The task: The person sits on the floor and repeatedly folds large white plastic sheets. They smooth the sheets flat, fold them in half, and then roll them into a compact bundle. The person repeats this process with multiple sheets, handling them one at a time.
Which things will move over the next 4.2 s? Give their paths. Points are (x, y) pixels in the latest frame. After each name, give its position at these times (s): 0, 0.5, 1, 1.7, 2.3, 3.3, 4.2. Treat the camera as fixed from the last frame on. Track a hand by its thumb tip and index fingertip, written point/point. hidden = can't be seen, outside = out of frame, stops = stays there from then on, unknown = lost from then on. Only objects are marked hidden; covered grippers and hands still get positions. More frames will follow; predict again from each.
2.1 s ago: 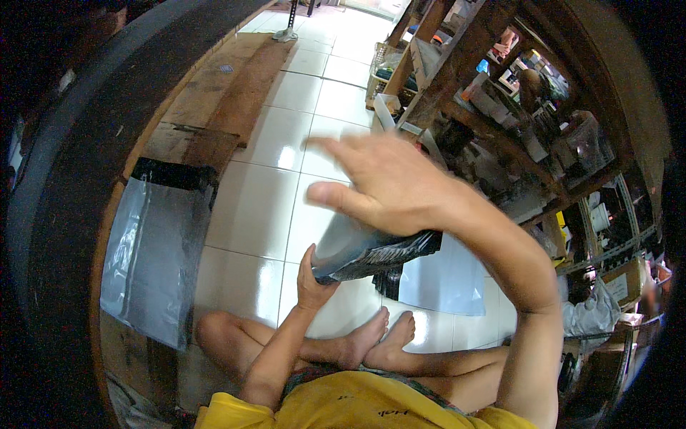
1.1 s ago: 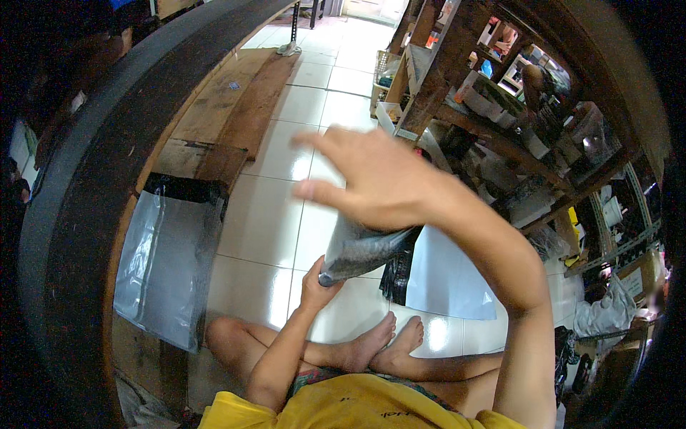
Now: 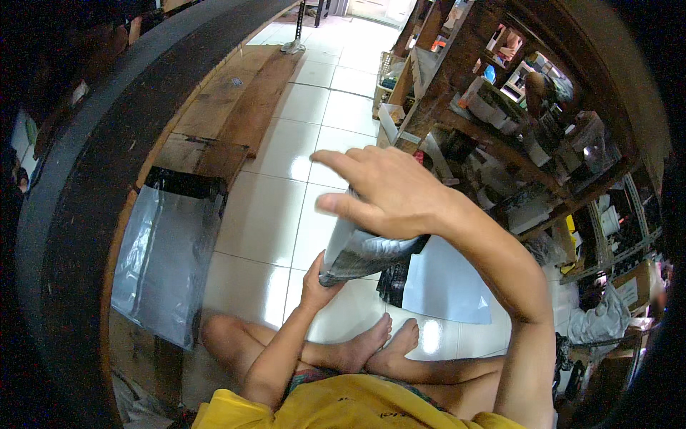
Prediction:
stack of white plastic mailer bags with black flaps: (362, 247) (372, 233) (373, 245) (381, 235) (373, 230) (375, 238) (359, 237)
right hand: (321, 207)/(329, 157) (329, 155)/(339, 107) (321, 181)/(324, 131) (417, 199)/(410, 164) (387, 180)/(381, 166) (386, 191)/(369, 177) (387, 195)/(368, 184)

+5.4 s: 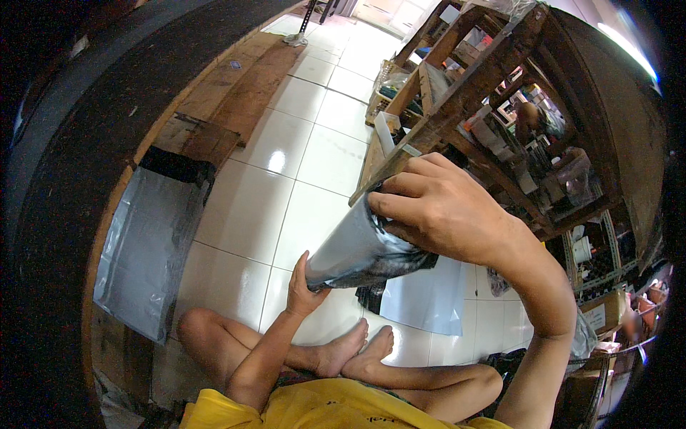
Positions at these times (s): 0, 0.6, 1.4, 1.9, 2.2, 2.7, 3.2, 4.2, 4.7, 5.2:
stack of white plastic mailer bags with black flaps: (359, 247) (368, 242) (351, 242) (360, 232) (359, 244) (355, 247) (360, 235) stops
right hand: (395, 223)/(388, 206) (399, 222)/(387, 200) (385, 215)/(363, 206) (390, 197)/(371, 178) (402, 219)/(361, 208) (382, 221)/(367, 211) (396, 204)/(381, 176) (370, 204)/(357, 192) (383, 192)/(365, 170) (371, 204)/(351, 189)

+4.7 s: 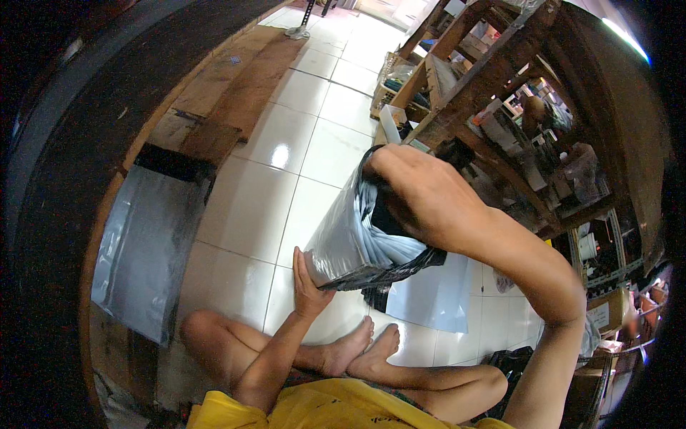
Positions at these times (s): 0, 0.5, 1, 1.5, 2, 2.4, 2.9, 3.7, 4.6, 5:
right hand: (389, 191)/(370, 168) (377, 204)/(355, 189) (396, 196)/(387, 163) (394, 183)/(381, 156) (387, 184)/(374, 163) (384, 191)/(372, 175) (384, 192)/(371, 181) (390, 209)/(368, 192) (375, 196)/(351, 180) (373, 205)/(354, 190)

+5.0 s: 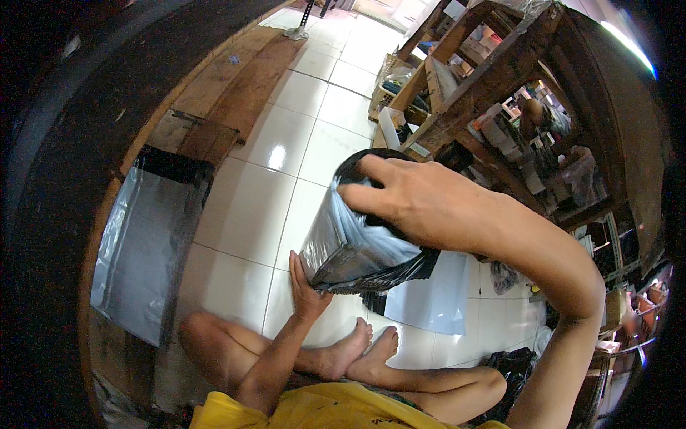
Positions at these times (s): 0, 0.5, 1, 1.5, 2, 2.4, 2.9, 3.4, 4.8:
stack of white plastic mailer bags with black flaps: (359, 236) (361, 238) (360, 236) (363, 233) (358, 232) (367, 221) (368, 223) (366, 234) (364, 235)
right hand: (378, 211)/(360, 196) (377, 213)/(363, 200) (405, 208)/(378, 176) (375, 202)/(357, 183) (402, 198)/(387, 165) (393, 152)/(384, 112) (357, 130)/(369, 91) (345, 143)/(363, 92) (339, 160)/(364, 95)

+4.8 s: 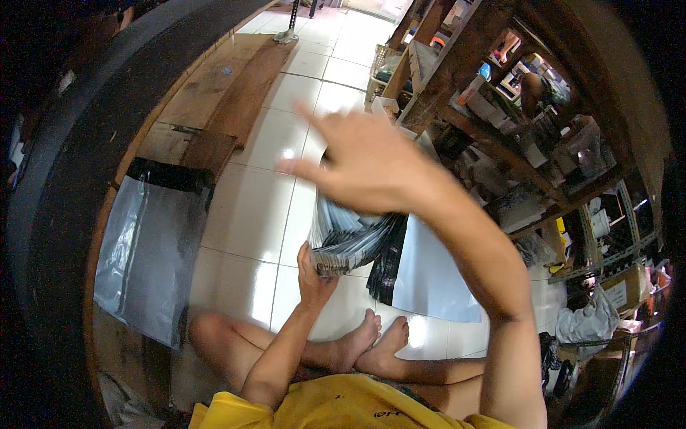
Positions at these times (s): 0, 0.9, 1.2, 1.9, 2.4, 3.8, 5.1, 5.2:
stack of white plastic mailer bags with black flaps: (352, 223) (347, 204) (348, 219) (292, 210) (299, 239) (281, 250) (296, 245) (299, 244)
left hand: (335, 271)/(312, 246) (332, 270)/(312, 245) (333, 269)/(312, 244) (293, 259)/(271, 223) (315, 259)/(294, 228) (228, 250)/(220, 246) (250, 265)/(238, 255) (254, 266)/(244, 259)
right hand: (286, 149)/(316, 84) (375, 107)/(385, 49) (312, 144)/(336, 83) (305, 214)/(308, 206) (306, 248)/(313, 243) (334, 265)/(344, 250) (356, 236)/(355, 224) (356, 231)/(353, 220)

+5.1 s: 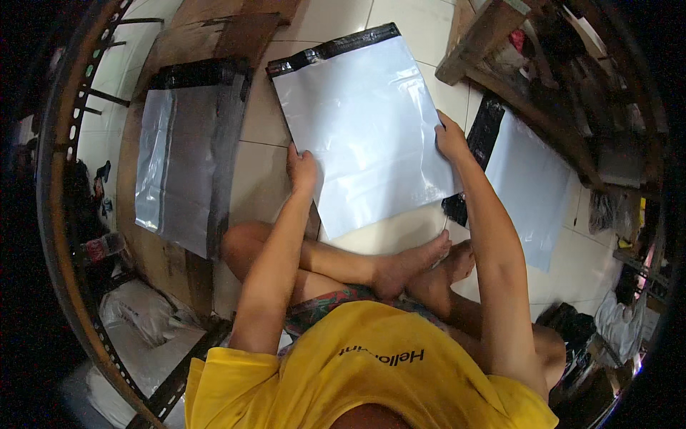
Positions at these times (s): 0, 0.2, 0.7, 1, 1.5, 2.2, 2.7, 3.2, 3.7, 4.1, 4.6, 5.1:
left hand: (306, 152)/(293, 141) (310, 154)/(300, 144) (312, 159)/(300, 157) (306, 145)/(296, 144) (286, 124)/(268, 119) (300, 64)/(295, 64) (291, 112)/(265, 98) (352, 207)/(347, 204) (345, 204)/(345, 206) (278, 79)/(263, 65) (295, 69)/(291, 68) (350, 117)/(348, 96)
right hand: (437, 126)/(438, 110) (438, 120)/(435, 105) (436, 99)/(431, 89) (420, 84)/(417, 75) (445, 98)/(457, 90) (409, 207)/(419, 213) (464, 151)/(476, 148) (447, 119)/(446, 118) (445, 116)/(445, 115) (420, 207)/(426, 213) (411, 205)/(421, 214) (429, 179)/(424, 163)

